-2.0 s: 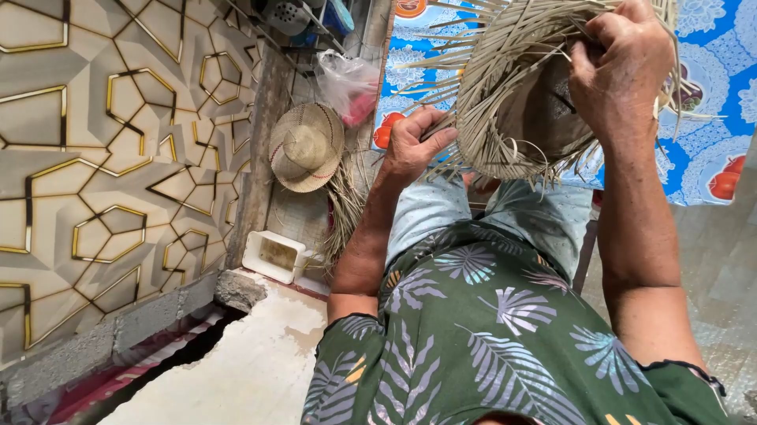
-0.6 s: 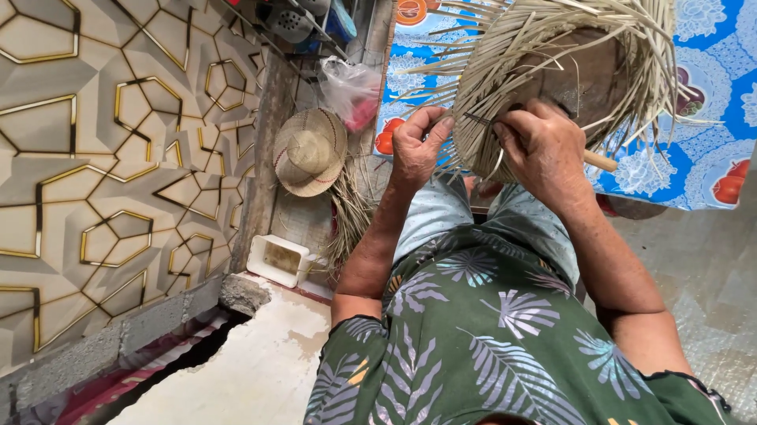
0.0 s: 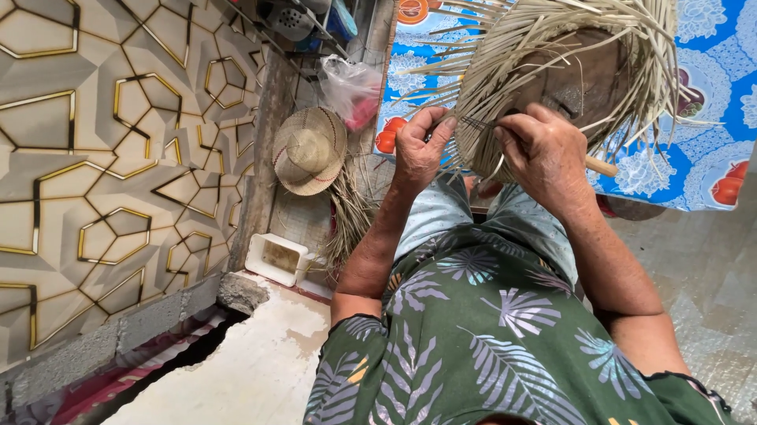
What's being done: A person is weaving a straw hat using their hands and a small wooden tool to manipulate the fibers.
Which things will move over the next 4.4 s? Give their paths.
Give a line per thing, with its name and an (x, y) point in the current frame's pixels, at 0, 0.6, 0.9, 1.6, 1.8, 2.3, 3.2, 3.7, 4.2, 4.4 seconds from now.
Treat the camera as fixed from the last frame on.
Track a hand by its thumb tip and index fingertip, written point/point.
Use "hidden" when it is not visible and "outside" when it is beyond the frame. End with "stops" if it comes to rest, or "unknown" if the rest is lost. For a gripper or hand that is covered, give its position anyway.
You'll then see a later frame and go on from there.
wooden-handled awl: (542, 145) (540, 144) (544, 142) (543, 143) (544, 145) (538, 150) (560, 109) (557, 92) (549, 91) (547, 91)
left hand: (453, 121)/(453, 118) (453, 122)/(454, 117) (451, 121)/(452, 117) (452, 122)/(453, 118) (453, 122)/(452, 117) (463, 131)/(447, 111) (451, 122)/(450, 108) (451, 119)/(453, 108) (446, 133)/(440, 109) (428, 142)/(429, 122)
right hand: (498, 128)/(501, 130) (494, 126)/(495, 127) (502, 126)/(505, 127) (497, 127)/(500, 129) (498, 129)/(503, 129) (483, 132)/(484, 135) (498, 110)/(510, 111) (494, 103)/(503, 107) (488, 105)/(492, 102) (487, 105)/(494, 102)

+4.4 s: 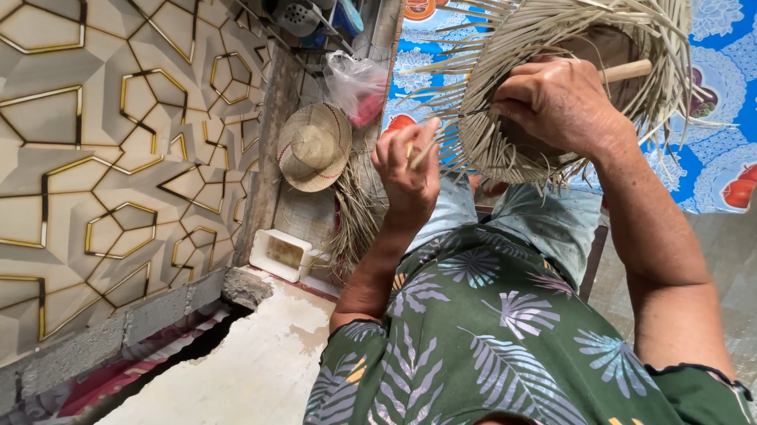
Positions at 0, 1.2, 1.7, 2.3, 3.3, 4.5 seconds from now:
wooden-handled awl: (556, 91) (560, 88) (564, 87) hidden (553, 116) hidden
left hand: (434, 142)/(435, 122) (457, 124)/(448, 139) (458, 121)/(448, 136) (448, 120)/(444, 123) (454, 115)/(447, 126) (448, 98)/(450, 100)

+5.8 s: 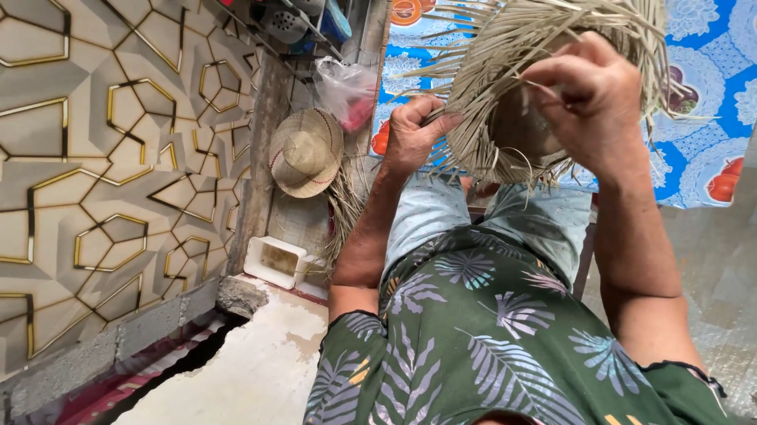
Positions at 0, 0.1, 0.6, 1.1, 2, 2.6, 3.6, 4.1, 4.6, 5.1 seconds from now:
wooden-handled awl: hidden hidden hidden hidden (549, 96) (557, 75) (517, 103) (519, 101) (540, 106) hidden
left hand: (461, 117)/(449, 122) (460, 118)/(448, 123) (466, 115)/(453, 116) (466, 119)/(454, 118) (460, 121)/(452, 116) (440, 117)/(443, 128) (443, 117)/(448, 112) (449, 125)/(450, 114) (457, 132)/(451, 113) (452, 118)/(449, 106)
right hand: (528, 84)/(525, 77) (540, 74)/(533, 74) (497, 123)/(490, 108) (493, 146)/(481, 104) (494, 93)/(509, 100) (528, 78)/(529, 81) (484, 111)/(473, 98) (463, 111)/(469, 103) (481, 116)/(483, 112) (506, 91)/(496, 122)

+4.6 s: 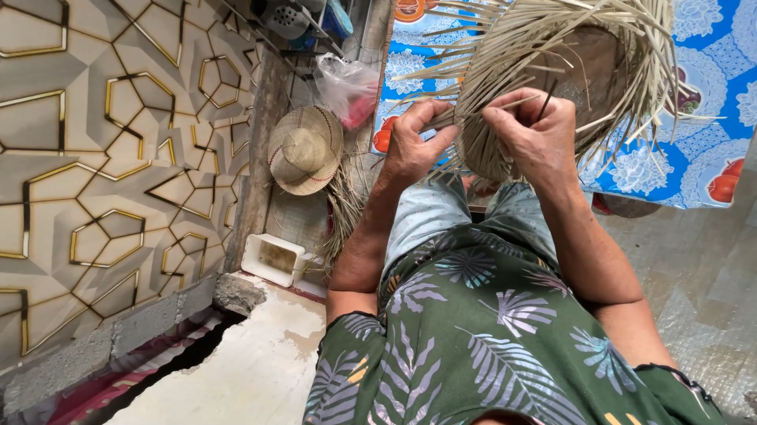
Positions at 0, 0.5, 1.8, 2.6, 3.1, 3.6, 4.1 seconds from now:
wooden-handled awl: (545, 104) hidden (569, 90) (556, 78) (556, 78) (556, 78) (561, 70)
left hand: (461, 129)/(455, 110) (456, 115)/(453, 103) (451, 117)/(456, 104) (440, 126)/(433, 104) (450, 133)/(459, 130) (453, 125)/(454, 117) (446, 121)/(437, 135)
right hand: (486, 113)/(487, 109) (513, 88)/(502, 119) (480, 99)/(513, 101) (473, 101)/(505, 101) (473, 101)/(504, 99) (471, 104)/(504, 100) (475, 104)/(511, 100)

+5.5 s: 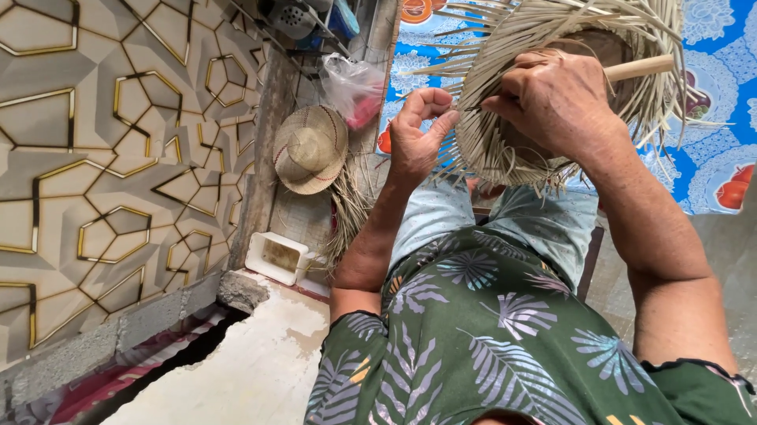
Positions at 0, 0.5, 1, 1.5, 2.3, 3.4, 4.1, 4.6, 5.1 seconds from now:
wooden-handled awl: (576, 83) (567, 71) (569, 68) (571, 65) (581, 69) (543, 125) hidden hidden hidden
left hand: (457, 114)/(448, 101) (459, 113)/(452, 102) (454, 127)/(451, 130) (454, 120)/(445, 134) (461, 118)/(455, 122) (464, 114)/(454, 117) (477, 116)/(469, 109) stops
right hand: (483, 102)/(517, 99) (480, 107)/(515, 101) (482, 104)/(515, 99) (482, 104)/(516, 98) (486, 117)/(526, 102) (500, 114)/(494, 103) (509, 106)/(501, 89) (497, 108)/(489, 105) (500, 106)/(499, 104)

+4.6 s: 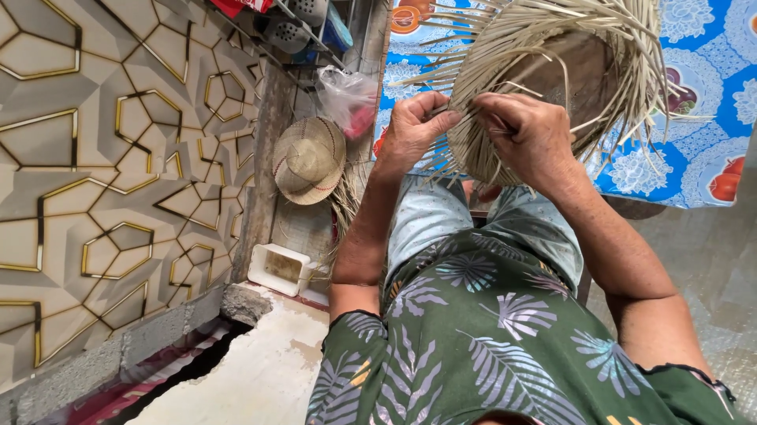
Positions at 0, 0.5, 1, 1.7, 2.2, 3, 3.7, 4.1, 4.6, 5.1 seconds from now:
wooden-handled awl: hidden hidden hidden hidden hidden (557, 111) (509, 110) (519, 105) (545, 89) hidden
left hand: (464, 116)/(457, 116) (468, 116)/(461, 114) (443, 107)/(452, 116) (444, 122)/(450, 126) (446, 133)/(445, 134) (460, 131)/(457, 117) (449, 147)/(444, 142) (450, 154)/(444, 146) (449, 159)/(441, 151) (423, 113)/(419, 103)
right hand: (483, 111)/(475, 109) (486, 109)/(485, 107) (471, 113)/(471, 104) (561, 47)/(562, 47) (528, 92)/(528, 87) (496, 114)/(513, 81) (457, 120)/(473, 127) (468, 118)/(493, 130) (489, 98)/(504, 100) (557, 116)/(539, 110)

